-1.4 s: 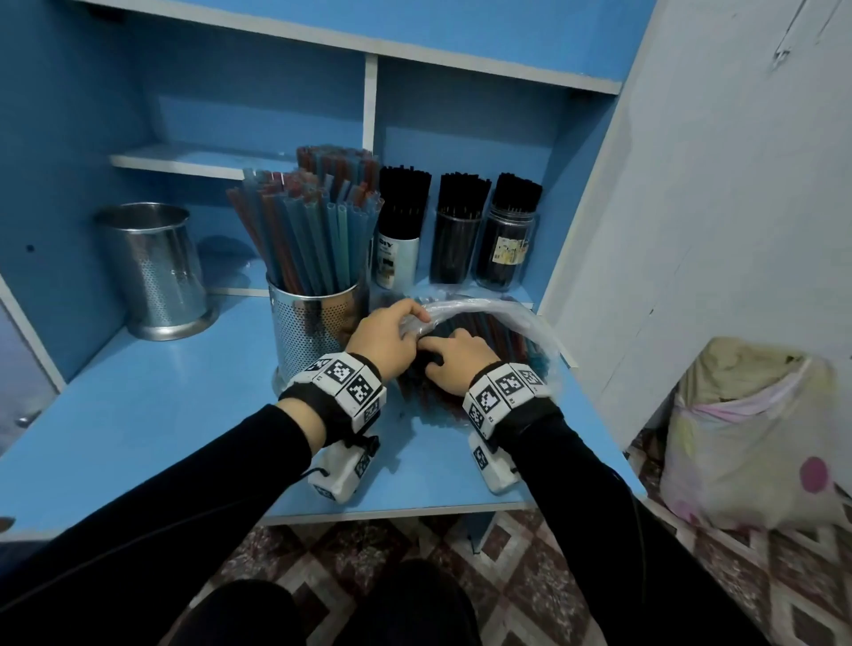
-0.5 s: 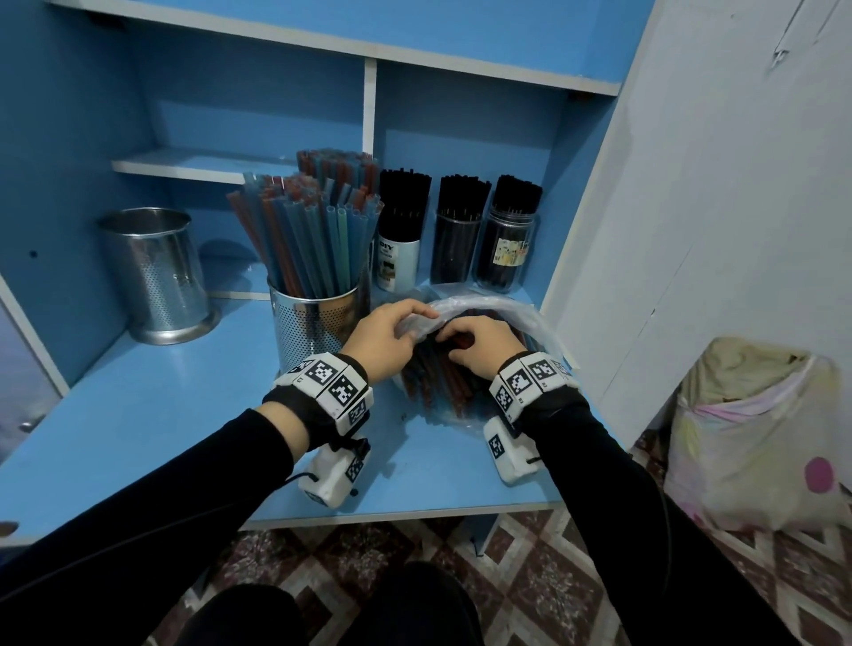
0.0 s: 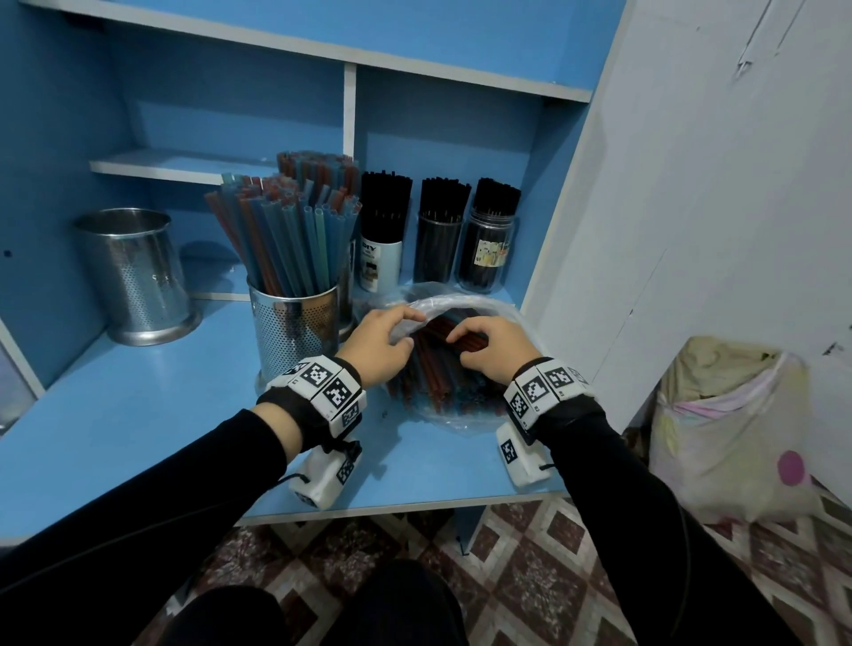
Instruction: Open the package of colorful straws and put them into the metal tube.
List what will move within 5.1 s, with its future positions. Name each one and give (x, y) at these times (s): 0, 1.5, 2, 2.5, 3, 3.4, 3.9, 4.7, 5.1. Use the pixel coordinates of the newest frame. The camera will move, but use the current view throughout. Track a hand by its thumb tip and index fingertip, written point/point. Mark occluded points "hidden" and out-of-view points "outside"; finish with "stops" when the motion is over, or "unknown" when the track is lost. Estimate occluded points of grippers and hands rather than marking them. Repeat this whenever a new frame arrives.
clear plastic bag of straws: (453, 360) (417, 357) (417, 357) (417, 357) (417, 357) (417, 357) (417, 357) (417, 357) (456, 358)
perforated metal tube: (296, 333) (296, 333) (296, 333) (300, 351) (304, 354) (306, 355) (304, 354) (292, 334) (292, 334)
bunch of red and blue straws: (446, 340) (359, 348) (356, 327) (357, 146) (304, 202) (278, 213) (282, 255) hidden hidden
left hand: (410, 336)/(425, 317) (403, 352)/(393, 339) (389, 364)/(398, 324) (329, 295)/(271, 234) (327, 297)/(289, 251) (327, 297)/(288, 252) (329, 298)/(289, 259) (371, 309)/(382, 302) (398, 335)/(425, 322)
right hand: (461, 357)/(447, 342) (340, 250)/(336, 229) (317, 319)/(315, 300) (320, 117)/(330, 109) (269, 173)/(299, 165) (235, 130)/(283, 61) (249, 188)/(256, 144) (442, 350)/(466, 346) (452, 357)/(445, 336)

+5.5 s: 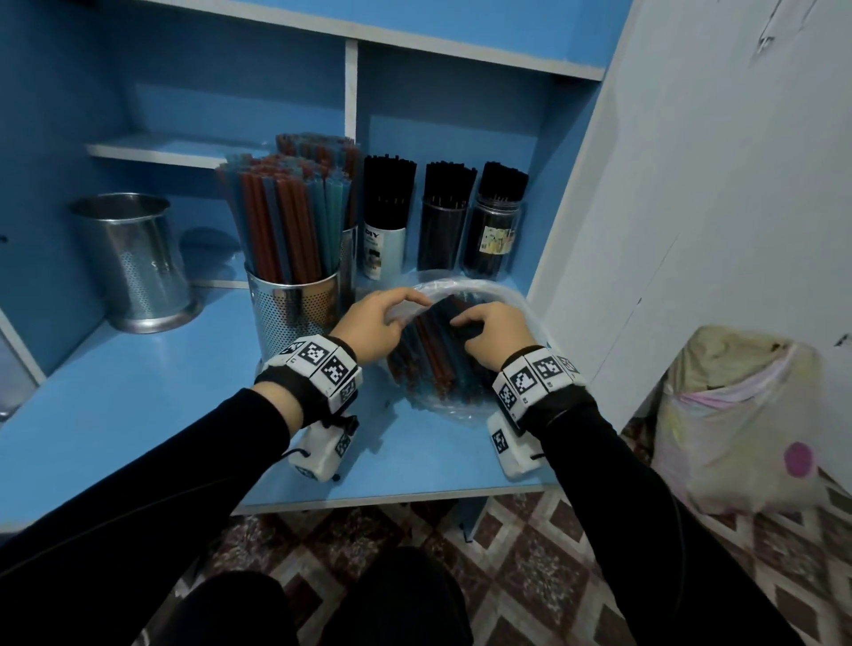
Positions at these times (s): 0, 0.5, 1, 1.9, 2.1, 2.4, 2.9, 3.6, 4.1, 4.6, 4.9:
clear plastic bag of straws: (459, 346) (475, 355) (470, 337) stops
perforated metal tube: (296, 322) (296, 322) (296, 322) (296, 322) (296, 322) (310, 342) (313, 343) (305, 342) (302, 340) (298, 340) (293, 339)
bunch of red and blue straws: (450, 333) (480, 332) (503, 262) (325, 300) (340, 294) (352, 142) (307, 145) (284, 178) (293, 233) (280, 249) hidden
left hand: (400, 319)/(430, 305) (474, 355)/(488, 282) (511, 284)/(522, 278) (365, 342)/(355, 351) (369, 343)/(375, 282) (329, 272)/(217, 179) (327, 295)/(282, 243) (326, 294)/(282, 235) (327, 297)/(286, 238) (327, 296)/(287, 239) (322, 301)/(284, 234)
right hand: (476, 343)/(450, 322) (506, 347)/(471, 331) (517, 181)/(510, 165) (286, 290)/(318, 207) (280, 315)/(288, 302) (291, 120)/(312, 133) (260, 120)/(292, 142) (237, 139)/(283, 99) (265, 147)/(257, 127) (233, 187)/(231, 147) (273, 152)/(296, 138)

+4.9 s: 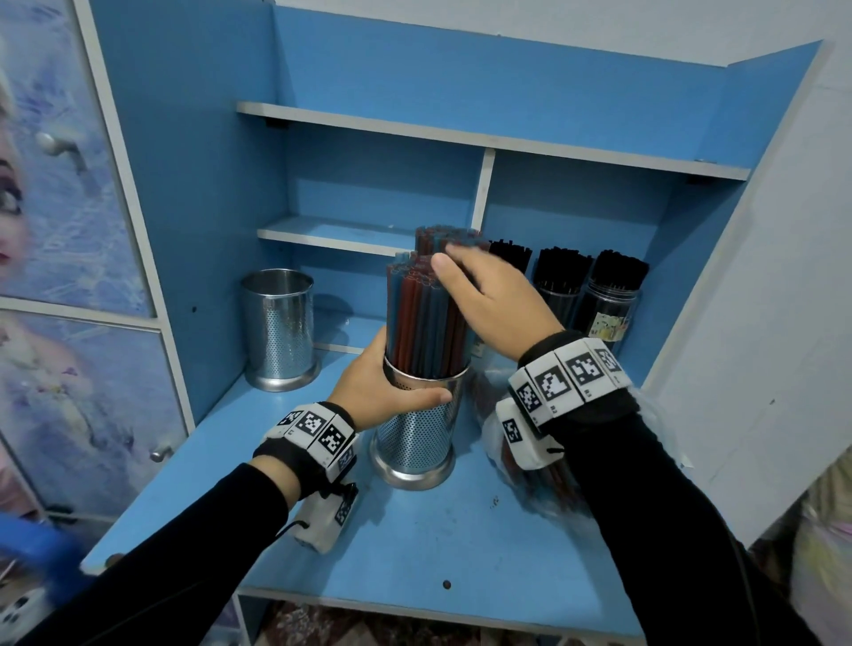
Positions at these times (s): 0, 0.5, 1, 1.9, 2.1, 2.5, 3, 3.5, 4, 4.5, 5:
clear plastic bag of straws: (579, 453) (579, 453) (579, 453) (579, 453) (579, 453) (582, 421) (566, 434) (575, 436) (574, 444) (602, 463) (623, 478)
perforated metal tube: (418, 426) (415, 427) (365, 405) (355, 343) stops
perforated metal tube: (280, 329) (280, 329) (280, 329) (282, 328) (279, 332) (281, 370) (389, 405) (416, 411) (414, 402) stops
bunch of red and blue straws: hidden hidden hidden hidden hidden hidden hidden hidden (547, 423) (597, 434) (663, 380)
left hand: (455, 395)/(424, 325) (437, 403)/(408, 350) (330, 365)/(332, 335) (305, 309)/(248, 285) (301, 315)/(240, 288) (306, 354)/(235, 315) (414, 397)/(357, 342) (446, 382)/(405, 325) (525, 425)/(546, 407) (594, 460)/(616, 401) (660, 413)/(664, 410)
right hand: (434, 259)/(445, 240) (436, 360)/(473, 306) (358, 365)/(389, 334) (350, 312)/(393, 293) (372, 332)/(393, 309) (481, 391)/(474, 405) (532, 422)/(540, 427) (526, 450)/(506, 426) (563, 441)/(554, 428) (640, 479)/(618, 462) (738, 384)/(721, 332)

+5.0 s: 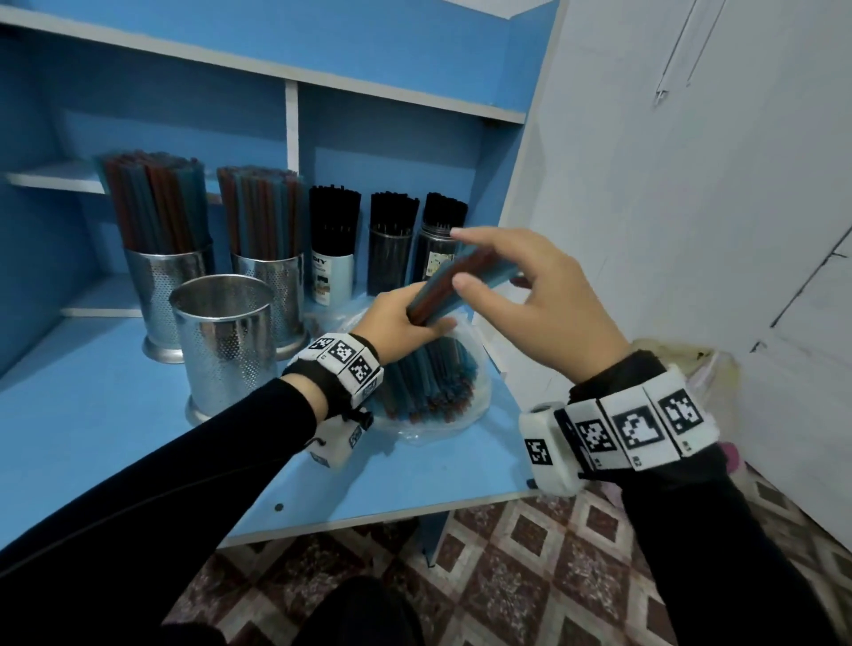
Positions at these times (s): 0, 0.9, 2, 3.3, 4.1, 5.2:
clear plastic bag of straws: (426, 380) (426, 380) (426, 380) (401, 364) (404, 373) (327, 360)
bunch of red and blue straws: (446, 290) (309, 366) (251, 276) (213, 280) stops
bunch of red and blue straws: hidden hidden hidden (404, 362) (421, 364) (286, 351)
left hand: (453, 321)/(450, 316) (345, 385)/(330, 388) (255, 335)/(191, 276) (344, 345)/(364, 330) (426, 393)/(436, 335) (327, 377)/(312, 382)
right hand: (464, 274)/(452, 234) (255, 298)/(300, 220) (184, 294)/(223, 273) (407, 380)/(398, 360) (420, 393)/(401, 366) (242, 307)/(279, 239)

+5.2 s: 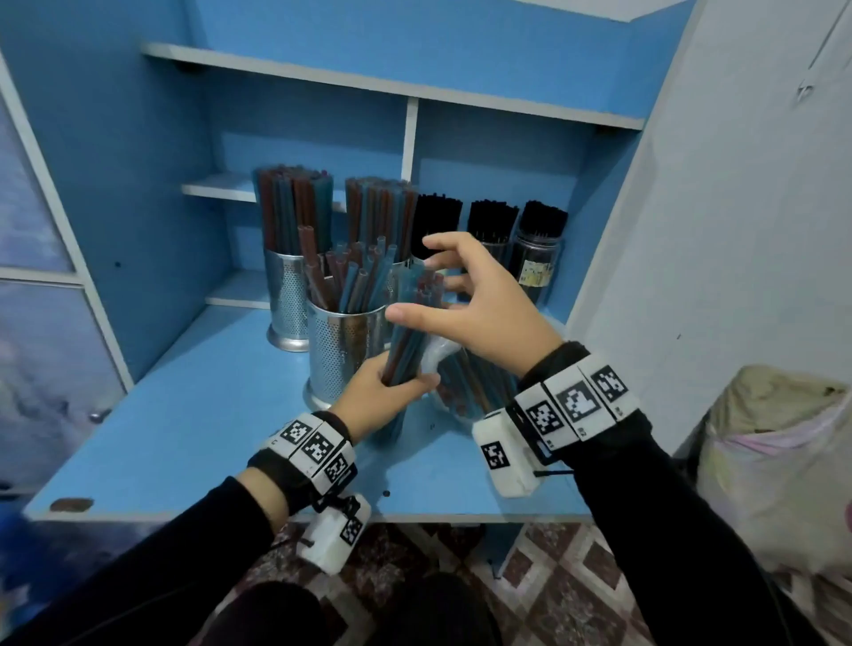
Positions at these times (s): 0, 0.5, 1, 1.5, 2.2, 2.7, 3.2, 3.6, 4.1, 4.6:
clear plastic bag of straws: (473, 384) (473, 384) (473, 384) (473, 384) (473, 384) (512, 370) (504, 368) (503, 376) (502, 366) (502, 366)
bunch of red and blue straws: (409, 349) (442, 236) (383, 233) (350, 271) hidden hidden hidden hidden hidden hidden
bunch of red and blue straws: hidden hidden hidden hidden hidden hidden (474, 358) (502, 361) (569, 335) (468, 340)
left hand: (435, 377)/(422, 380) (387, 324)/(317, 291) (377, 329)/(331, 281) (375, 327)/(330, 279) (411, 335)/(385, 329) (435, 353)/(451, 348) (440, 350)/(457, 345) (463, 353)/(476, 324) (567, 358)/(585, 335) (506, 358)/(489, 353)
right hand: (390, 307)/(416, 246) (405, 230)/(412, 231) (351, 218)/(368, 209) (340, 221)/(327, 195) (463, 345)/(472, 364) (441, 394)/(436, 365) (482, 381)/(468, 372) (524, 392)/(508, 382) (573, 344)/(553, 314) (472, 245)/(467, 203)

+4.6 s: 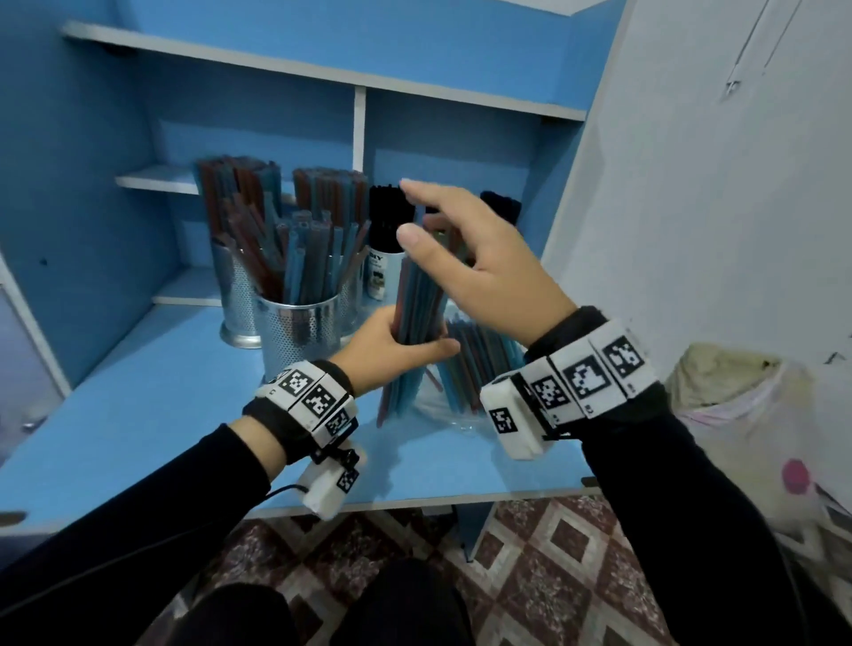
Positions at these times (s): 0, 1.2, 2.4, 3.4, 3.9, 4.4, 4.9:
bunch of red and blue straws: (414, 326) (364, 192) (290, 248) hidden hidden hidden hidden
bunch of red and blue straws: hidden hidden hidden (456, 362) (460, 359) (467, 354) (479, 356)
left hand: (455, 344)/(439, 339) (333, 307)/(226, 242) (328, 330)/(278, 274) (403, 340)/(432, 325) (409, 335)/(430, 321) (411, 337)/(432, 322) (458, 362)/(474, 321)
right hand: (408, 231)/(404, 190) (331, 170)/(335, 163) (302, 209)/(298, 176) (472, 364)/(484, 339) (477, 373)/(465, 355) (492, 368)/(470, 347) (507, 373)/(477, 349)

